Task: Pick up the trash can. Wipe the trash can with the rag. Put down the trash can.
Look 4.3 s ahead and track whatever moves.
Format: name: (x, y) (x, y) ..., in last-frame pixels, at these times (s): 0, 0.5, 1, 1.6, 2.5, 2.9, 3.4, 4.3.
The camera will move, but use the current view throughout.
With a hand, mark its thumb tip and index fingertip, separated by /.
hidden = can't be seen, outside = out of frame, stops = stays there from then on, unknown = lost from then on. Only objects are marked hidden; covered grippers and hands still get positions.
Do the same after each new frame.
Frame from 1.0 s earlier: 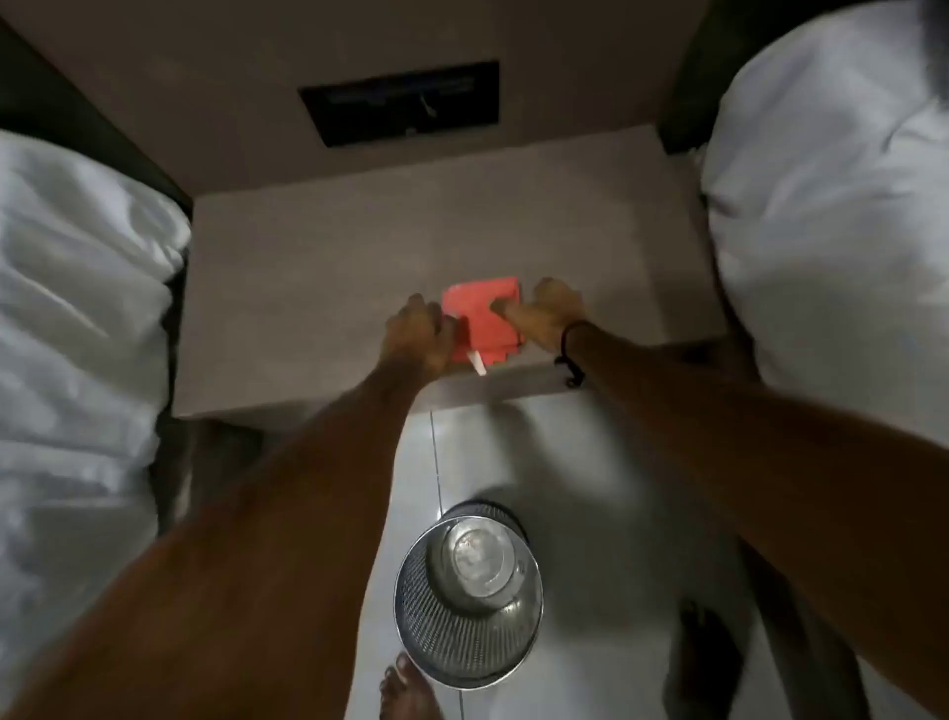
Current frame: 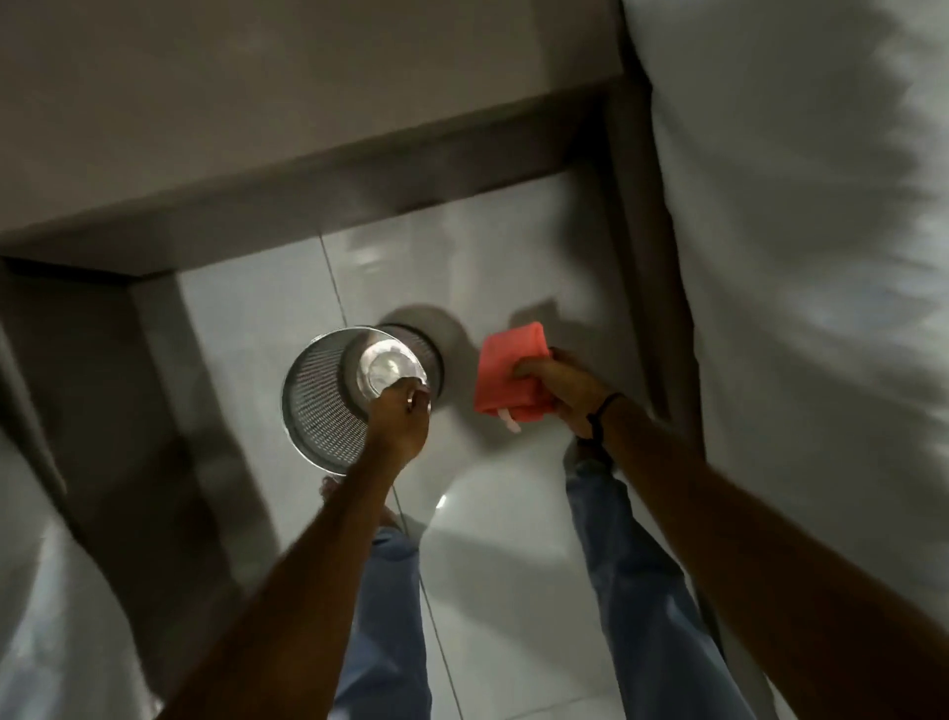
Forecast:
folded red rag: (513, 371) (504, 391) (356, 438) (331, 412) (360, 392) (357, 402) (366, 411) (388, 274)
perforated metal trash can: (360, 396) (381, 394) (344, 398) (344, 428) (346, 409) (352, 436) (331, 428) (331, 419)
left hand: (418, 390)/(424, 397) (369, 395)/(383, 387) (292, 417)/(311, 401) (248, 407)/(323, 389) (273, 392)/(347, 384) (268, 391)/(353, 386) (271, 361)/(349, 357) (360, 286)/(349, 268)
right hand: (508, 377)/(510, 366) (511, 404)/(505, 377) (346, 481)/(347, 424) (316, 451)/(318, 397) (350, 435)/(359, 379) (349, 442)/(356, 387) (358, 450)/(366, 391) (394, 259)/(382, 246)

